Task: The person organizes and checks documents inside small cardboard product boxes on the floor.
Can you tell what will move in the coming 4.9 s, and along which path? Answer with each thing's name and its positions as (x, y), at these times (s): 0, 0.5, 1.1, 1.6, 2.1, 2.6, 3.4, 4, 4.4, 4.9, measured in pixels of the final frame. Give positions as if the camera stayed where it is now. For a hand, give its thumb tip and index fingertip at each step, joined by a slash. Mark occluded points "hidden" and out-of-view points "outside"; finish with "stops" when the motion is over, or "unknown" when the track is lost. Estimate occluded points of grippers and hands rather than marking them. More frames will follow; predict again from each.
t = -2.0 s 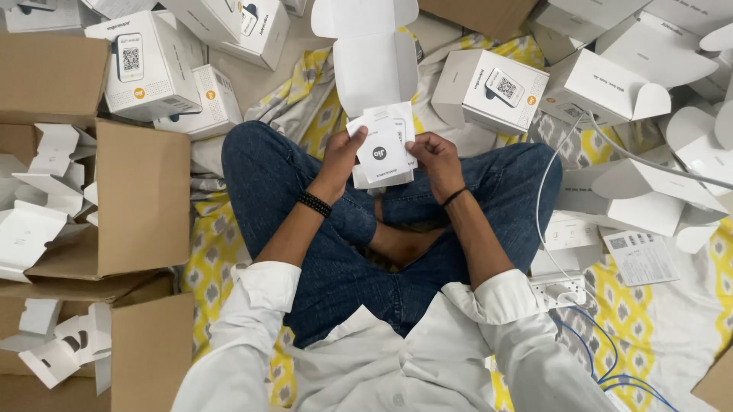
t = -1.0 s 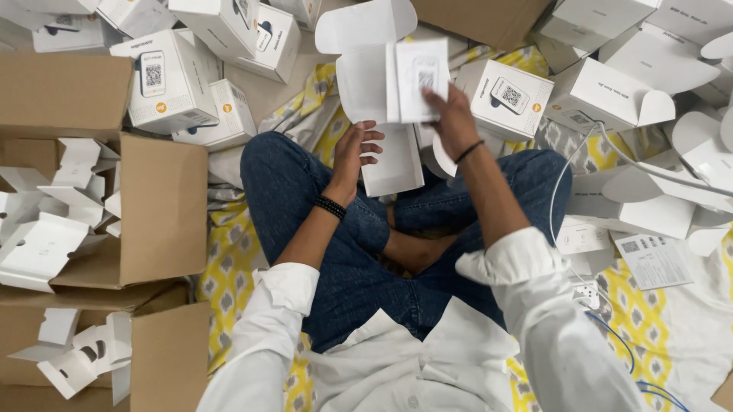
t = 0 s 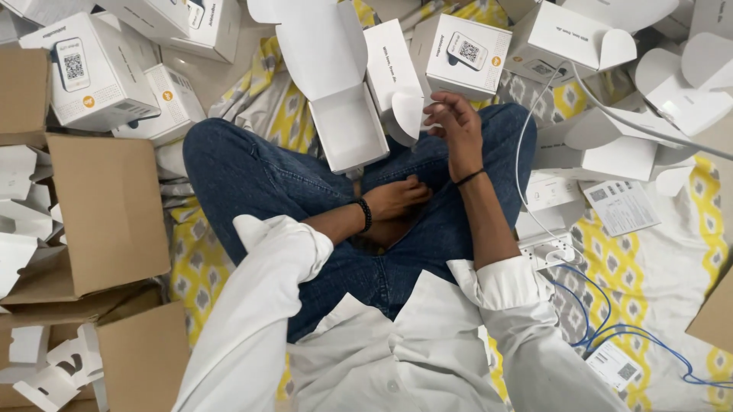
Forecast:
white Jio product box: (339, 96) (339, 96) (339, 96) (338, 95) (357, 128) (358, 127) (214, 107) hidden hidden hidden
white Jio product box: (393, 78) (393, 78) (393, 78) (400, 38) (399, 66) (399, 66) (399, 66) (399, 66) (399, 66) (382, 70)
small white paper slip: hidden (398, 159) (358, 0) hidden hidden hidden hidden hidden hidden hidden
left hand: (403, 200)/(408, 192) (397, 160)/(391, 155) (275, 78)/(256, 66) (287, 84)/(283, 66) (316, 133)/(314, 112) (313, 107)/(315, 114) (117, 137)/(159, 111) outside (327, 77)/(326, 65) (369, 113)/(362, 106)
right hand: (439, 108)/(433, 98) (416, 118)/(412, 107) outside (375, 94)/(392, 67) (406, 90)/(387, 92) (392, 108)/(384, 109) (260, 82)/(233, 65) (185, 120)/(175, 117) (412, 85)/(412, 79) (418, 128)/(417, 78)

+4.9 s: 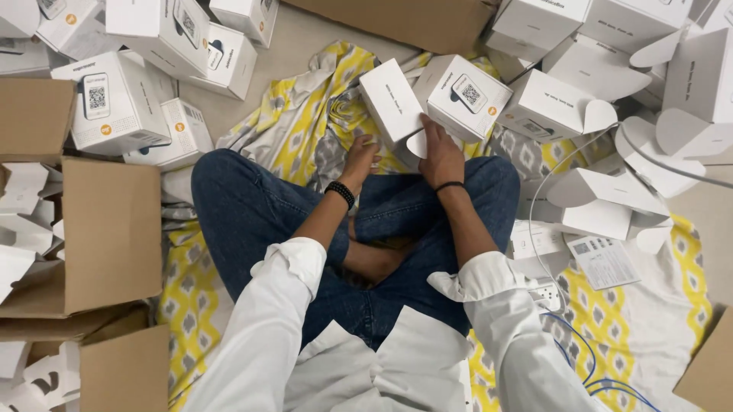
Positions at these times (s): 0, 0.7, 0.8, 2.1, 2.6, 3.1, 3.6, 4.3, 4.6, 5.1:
white Jio product box: (393, 105) (373, 126) (372, 125) (359, 133) (361, 129) (351, 113) stops
large white cardboard insert: hidden hidden hidden (362, 149) (368, 112) (297, 145) (99, 210) (15, 267) stops
small folded white cardboard insert: hidden hidden hidden hidden (358, 131) (358, 131) (358, 131) (358, 131) (373, 133) (282, 156)
left hand: (378, 142)/(371, 135) (346, 139)/(337, 131) (347, 142)/(337, 132) (330, 146)/(327, 137) (340, 152)/(335, 138) (242, 167)/(208, 130) (28, 287)/outside (308, 153)/(294, 125) (354, 136)/(357, 125) (257, 200)/(228, 176)
right hand: (423, 160)/(426, 115) (377, 160)/(361, 149) (381, 142)/(363, 135) (370, 164)/(364, 141) (379, 122)/(376, 122) (301, 167)/(296, 150) (117, 210)/(38, 196) (362, 128)/(356, 123) (403, 139)/(401, 130) (281, 154)/(273, 142)

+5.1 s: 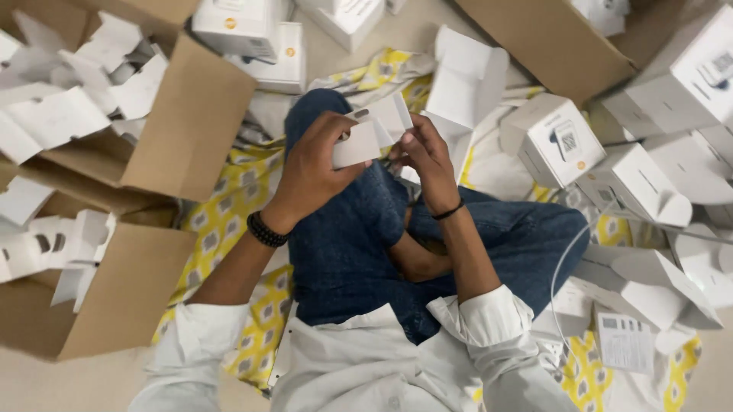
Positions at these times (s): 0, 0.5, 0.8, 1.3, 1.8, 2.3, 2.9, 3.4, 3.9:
small folded white cardboard insert: (371, 130) (0, 209) (32, 244) stops
bunch of Jio leaflets and QR card: (432, 171) (432, 171) hidden hidden hidden (454, 157) (477, 162) (465, 177) (466, 181)
left hand: (365, 166)/(351, 132) outside (75, 160)/outside (446, 171)/(452, 148) (432, 165)/(448, 143) (452, 164)/(455, 149) (445, 129)/(445, 126) (463, 154)/(464, 148) (454, 146)/(455, 142)
right hand: (405, 135)/(396, 118) (152, 177)/(135, 149) (303, 114)/(295, 98) (502, 164)/(497, 158) (495, 181)/(489, 173) (468, 181)/(481, 167) (504, 177)/(499, 174) (484, 179)/(472, 176) (506, 187)/(495, 176)

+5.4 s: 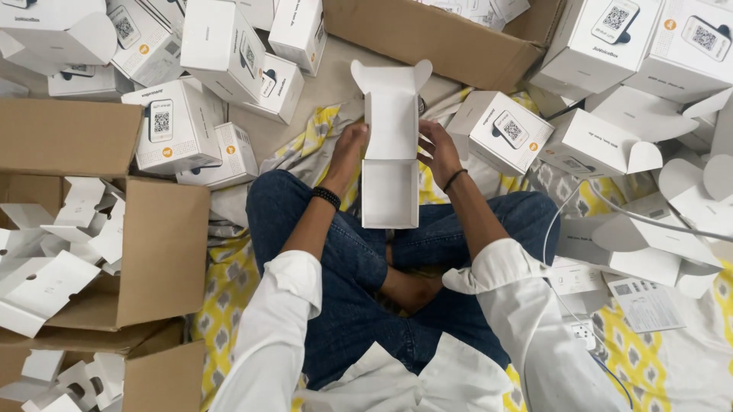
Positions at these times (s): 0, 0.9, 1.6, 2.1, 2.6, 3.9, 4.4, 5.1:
white Jio product box: (391, 158) (388, 195) hidden hidden hidden hidden hidden hidden
white Jio product box: (500, 133) (500, 133) (500, 133) (500, 133) (521, 133) (411, 162) (408, 158) (403, 130)
left hand: (362, 126)/(368, 126) (368, 167)/(368, 173) unknown
right hand: (434, 120)/(418, 123) (417, 172)/(417, 168) (235, 155)/(223, 145) (374, 152)/(367, 148) (561, 149)/(570, 143) (420, 192)/(425, 195) (427, 191)/(427, 181) (442, 172)/(441, 158)

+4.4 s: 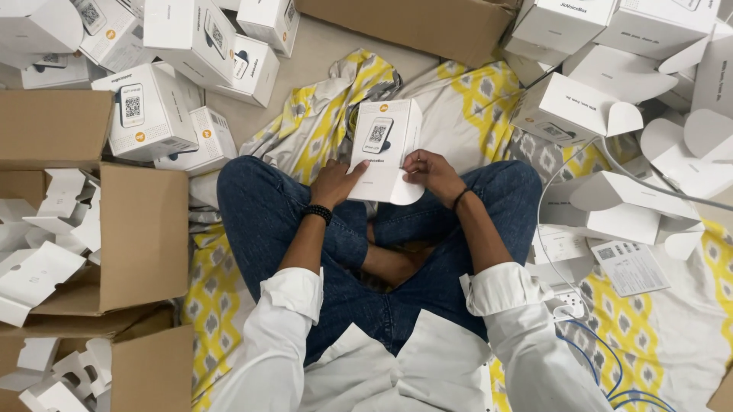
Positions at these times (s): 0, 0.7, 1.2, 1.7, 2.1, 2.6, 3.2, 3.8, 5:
white Jio product box: (385, 147) (376, 119) (375, 136) (381, 120) (378, 133) stops
large white cardboard insert: hidden (355, 154) (355, 154) (355, 154) (355, 154) (350, 167) (357, 161) (242, 110) (70, 213)
small folded white cardboard insert: hidden hidden hidden hidden hidden hidden hidden (327, 183) (390, 148)
left hand: (368, 163)/(348, 178) (357, 158)/(359, 132) (366, 163)/(363, 141) (369, 179)/(370, 149) (367, 204)/(366, 187) (361, 198)/(361, 199) (364, 203)/(364, 203) (293, 201)/(284, 185) (384, 170)/(389, 161)
right hand: (405, 179)/(405, 169) (417, 159)/(416, 145) (385, 157)/(375, 137) (373, 127)/(375, 102) (373, 123)/(370, 92) (368, 166)/(368, 138) (376, 176)/(377, 136) (251, 154)/(249, 91) (426, 132)/(423, 126)

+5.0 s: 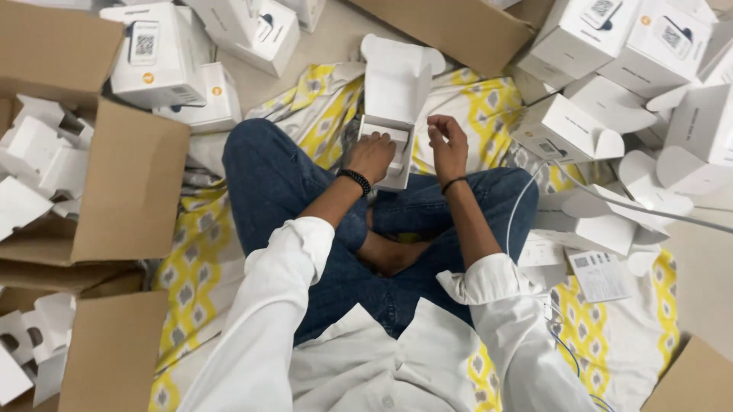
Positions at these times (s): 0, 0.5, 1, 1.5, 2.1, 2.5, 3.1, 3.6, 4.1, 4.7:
small folded white cardboard insert: (387, 140) (340, 131) (63, 281) outside stops
white Jio leaflets: hidden (354, 164) (354, 164) (354, 164) hidden hidden hidden (378, 160) (413, 138) (429, 29)
left hand: (381, 160)/(387, 151) (340, 155)/(336, 142) (33, 322)/outside (58, 259)/(7, 249) (363, 149)/(370, 132) (357, 143)/(358, 138) (358, 149)/(366, 138) (375, 143)/(373, 133) (362, 135)/(363, 125) (366, 127)/(364, 112)
right hand: (429, 127)/(427, 121) (372, 125)/(368, 115) outside (128, 211)/(113, 205) (444, 146)/(437, 143) (429, 144)/(420, 140) (420, 146)/(413, 143) (397, 157)/(400, 141) (419, 148)/(418, 138) (434, 38)/(436, 32)

